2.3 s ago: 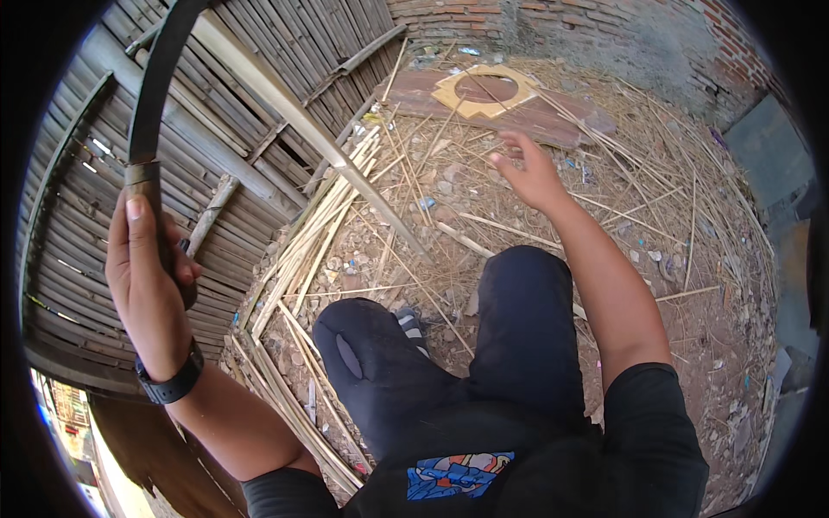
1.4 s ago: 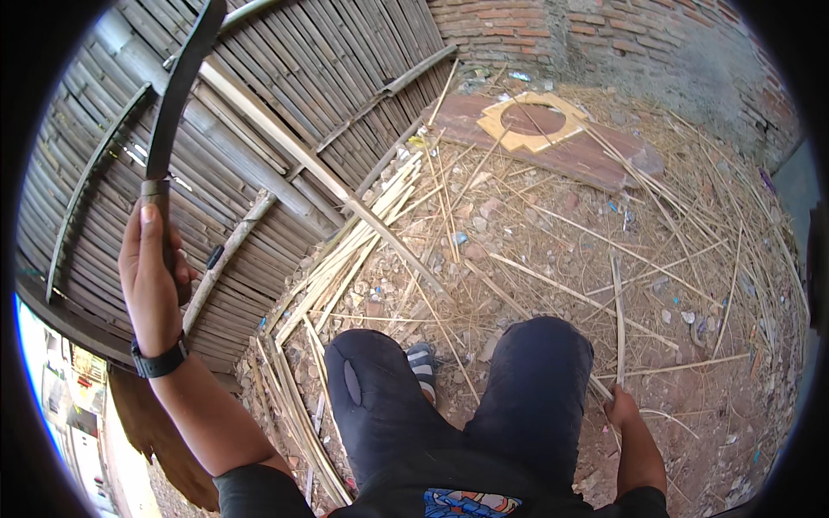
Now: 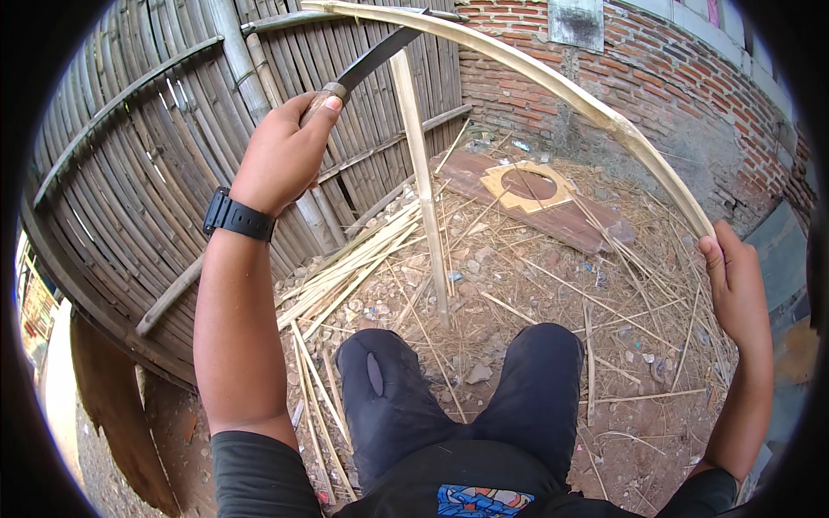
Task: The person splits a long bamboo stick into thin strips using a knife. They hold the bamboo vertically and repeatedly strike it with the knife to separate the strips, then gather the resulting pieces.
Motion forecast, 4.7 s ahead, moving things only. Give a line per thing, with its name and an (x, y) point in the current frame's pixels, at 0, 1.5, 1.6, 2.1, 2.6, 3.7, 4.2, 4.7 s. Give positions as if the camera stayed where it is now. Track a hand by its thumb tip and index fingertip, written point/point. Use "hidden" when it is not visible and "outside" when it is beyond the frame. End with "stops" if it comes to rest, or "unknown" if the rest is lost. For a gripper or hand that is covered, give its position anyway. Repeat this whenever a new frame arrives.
machete knife with wooden handle: (355, 74) (341, 84) (340, 85) (347, 97) (342, 104) (353, 103) stops
long bamboo slat: (425, 188) (410, 195) (410, 196) (411, 197) (408, 196) (414, 194) stops
shorter thick bamboo stick: (609, 117) (749, 103) (777, 126) (671, 104) (584, 125) (748, 112) (568, 116) (703, 72)
left hand: (340, 97)/(333, 109) (325, 108)/(320, 121) (328, 108)/(318, 114) (329, 120)/(326, 133) (329, 126)/(326, 139) (338, 128)/(335, 142) (336, 130)/(335, 142) (331, 131)/(329, 142)
right hand: (710, 233)/(720, 252) (753, 181)/(740, 202) (766, 165)/(750, 175) (717, 199)/(713, 223) (677, 239)/(686, 258) (753, 149)/(747, 166) (662, 212)/(672, 224) (712, 135)/(708, 138)

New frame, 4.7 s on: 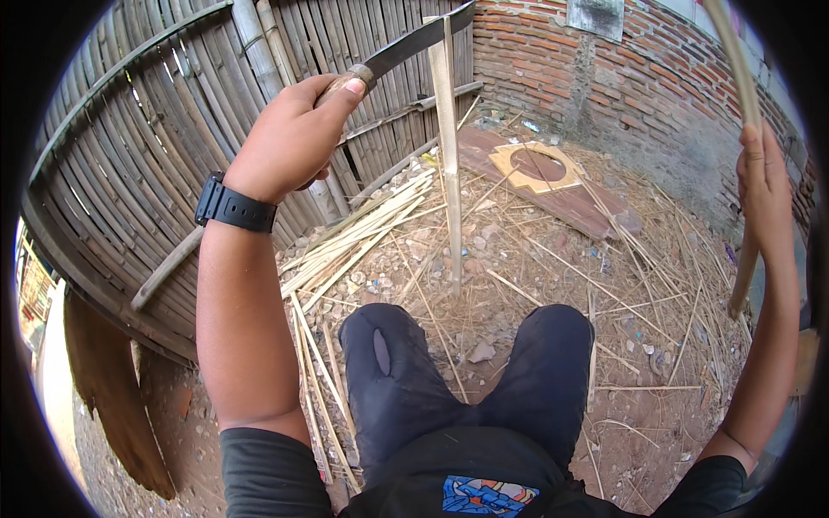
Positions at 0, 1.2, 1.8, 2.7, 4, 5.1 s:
machete knife with wooden handle: (382, 62) (405, 66) (417, 66) (425, 65) (438, 63) (411, 48)
long bamboo slat: (449, 161) (461, 158) (469, 159) (478, 160) stops
shorter thick bamboo stick: (744, 78) (684, 83) (616, 103) (671, 88) (621, 115) (716, 102)
left hand: (359, 83)/(352, 98) (385, 89)/(371, 115) (400, 90)/(384, 114) (402, 90)/(384, 118) (415, 88)/(393, 109) (388, 56)/(357, 81)
right hand: (741, 136)/(735, 138) (727, 149)/(721, 161) (693, 206)/(695, 216) (720, 166)/(714, 183) (692, 229)/(697, 224) (762, 204)/(756, 222)

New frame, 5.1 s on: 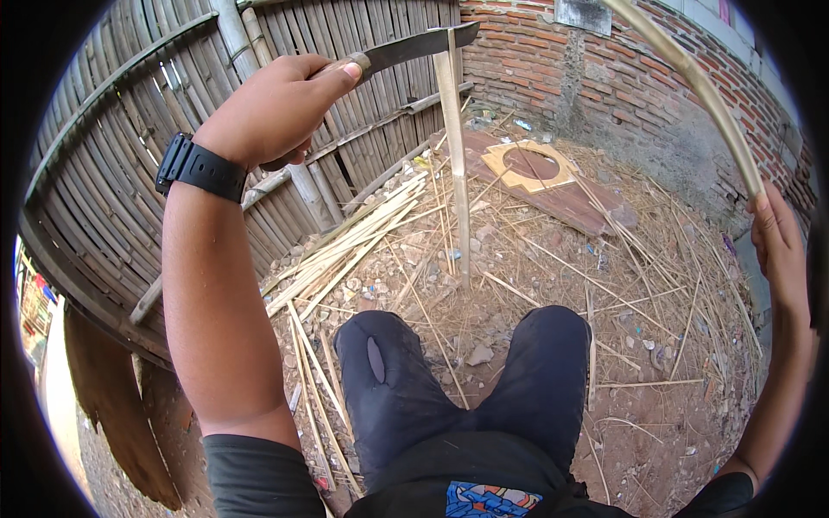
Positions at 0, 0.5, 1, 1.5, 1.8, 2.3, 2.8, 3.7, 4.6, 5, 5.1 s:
machete knife with wooden handle: (383, 56) (414, 48) (434, 38) (448, 36) (451, 50) (444, 57) (439, 85) (450, 105) (459, 127) (455, 141) (455, 139)
long bamboo slat: (459, 166) (469, 161) (475, 148) (484, 148) (484, 148) (478, 148) (475, 150) stops
shorter thick bamboo stick: (706, 91) (661, 79) (647, 96) (779, 127) (644, 107) (729, 107) (712, 112) (756, 145) (658, 157) (627, 159) (686, 151)
left hand: (358, 67)/(332, 93) (402, 54)/(370, 73) (422, 47)/(390, 59) (441, 42)/(403, 57) (445, 54)/(408, 64) (433, 67)/(398, 77) (425, 96)/(397, 116) (431, 126)/(407, 135) (442, 150)/(420, 159) (440, 167)/(420, 171) (438, 166)/(418, 171)
right hand: (758, 194)/(753, 214) (739, 159)/(740, 181) (715, 174)/(715, 186) (770, 113)/(761, 123) (713, 187)/(718, 207) (724, 162)/(714, 172) (730, 176)/(720, 190) (742, 182)/(727, 186) (670, 245)/(667, 251) (671, 245)/(663, 247) (700, 226)/(689, 224)

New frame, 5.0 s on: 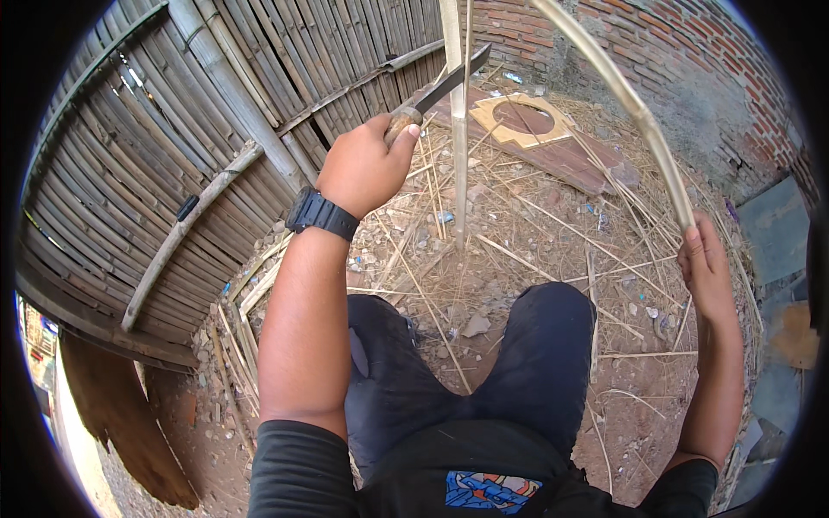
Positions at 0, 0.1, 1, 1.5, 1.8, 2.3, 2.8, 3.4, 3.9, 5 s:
machete knife with wooden handle: (433, 96) (432, 94) (417, 97) (420, 103) (419, 103) (426, 102) (439, 101) (446, 122) (453, 134) (458, 135)
shorter thick bamboo stick: (644, 119) (714, 119) (780, 188) (608, 161) (783, 200) (602, 165) (683, 151) (754, 177) (571, 173) (680, 146)
left hand: (414, 129)/(393, 135) (412, 127)/(390, 135) (400, 120)/(381, 135) (400, 129)/(379, 138) (401, 125)/(382, 135) (409, 127)/(392, 137) (423, 130)/(402, 139) (431, 152)/(411, 158) (439, 156)/(417, 166) (442, 148)/(420, 177)
right hand: (693, 226)/(682, 225) (729, 209)/(714, 203) (756, 243)/(741, 236) (684, 281)/(681, 293) (759, 240)/(743, 231) (658, 271)/(655, 282) (678, 245)/(674, 244) (736, 216)/(719, 216) (634, 265)/(632, 272) (677, 211)/(666, 217)

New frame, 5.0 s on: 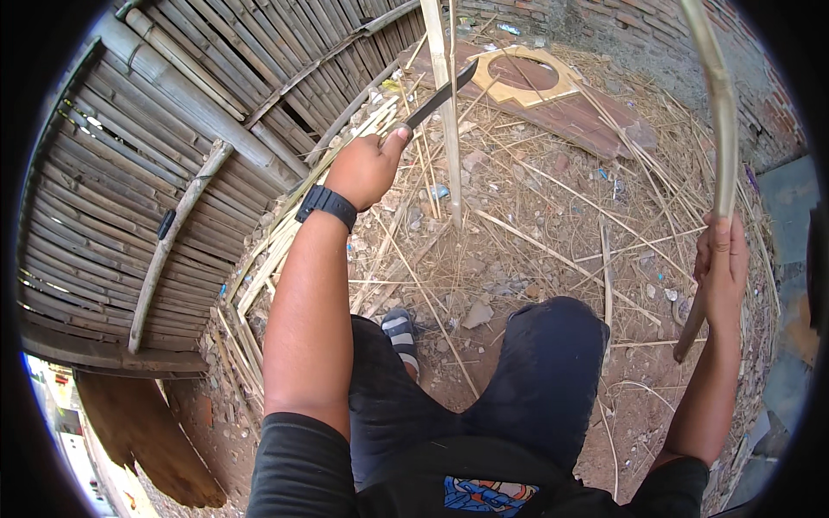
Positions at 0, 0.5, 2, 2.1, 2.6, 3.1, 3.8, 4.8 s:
machete knife with wooden handle: (426, 110) (433, 112) (438, 130) (437, 129) (439, 127) (442, 138) (439, 145) (445, 152)
long bamboo slat: (444, 85) (449, 86) (451, 96) (449, 97) (450, 99) (450, 100) (443, 102) (449, 110)
shorter thick bamboo stick: (725, 129) (584, 175) (593, 203) (598, 193) (758, 215) (673, 187) (594, 208) (678, 175)
left hand: (405, 131)/(386, 168) (416, 128)/(396, 166) (421, 144)/(400, 170) (422, 150)/(402, 174) (427, 149)/(408, 173) (428, 158)/(407, 181) (428, 166)/(408, 186) (433, 175)/(413, 196)
right hand: (718, 218)/(702, 220) (641, 296)/(638, 306) (656, 315)/(656, 326) (662, 313)/(660, 325) (724, 286)/(708, 287) (693, 292)/(684, 306) (650, 316)/(649, 324) (675, 271)/(665, 281)

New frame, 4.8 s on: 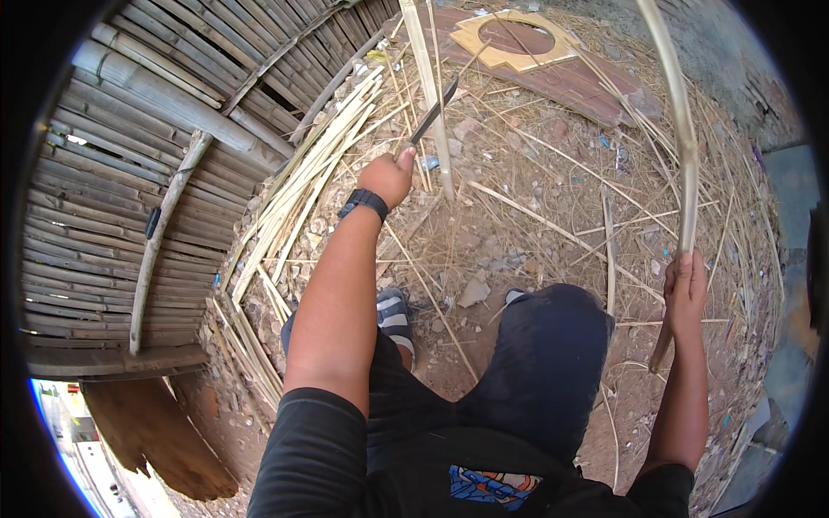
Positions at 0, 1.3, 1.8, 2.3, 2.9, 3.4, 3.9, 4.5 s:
machete knife with wooden handle: (426, 123) (439, 140) (405, 154) (389, 158) (401, 159) (403, 162) (400, 167) (411, 172)
long bamboo slat: (427, 78) (447, 94) (398, 98) (371, 106) (395, 108) (392, 111) (389, 113) (402, 114)
shorter thick bamboo stick: (688, 149) (632, 161) (554, 208) (632, 168) (651, 151) (559, 201) (540, 208) (547, 210)
left hand: (413, 149)/(394, 172) (421, 169)/(399, 194) (392, 184)/(375, 208) (371, 195)/(363, 219) (384, 193)/(371, 216) (385, 197)/(372, 217) (384, 199)/(371, 221) (395, 204)/(381, 224)
right hand: (683, 255)/(671, 264) (660, 262)/(650, 257) (626, 288)/(627, 286) (666, 293)/(665, 290) (670, 312)/(668, 314) (644, 331)/(647, 334) (627, 330)/(630, 329) (620, 323)/(621, 325)

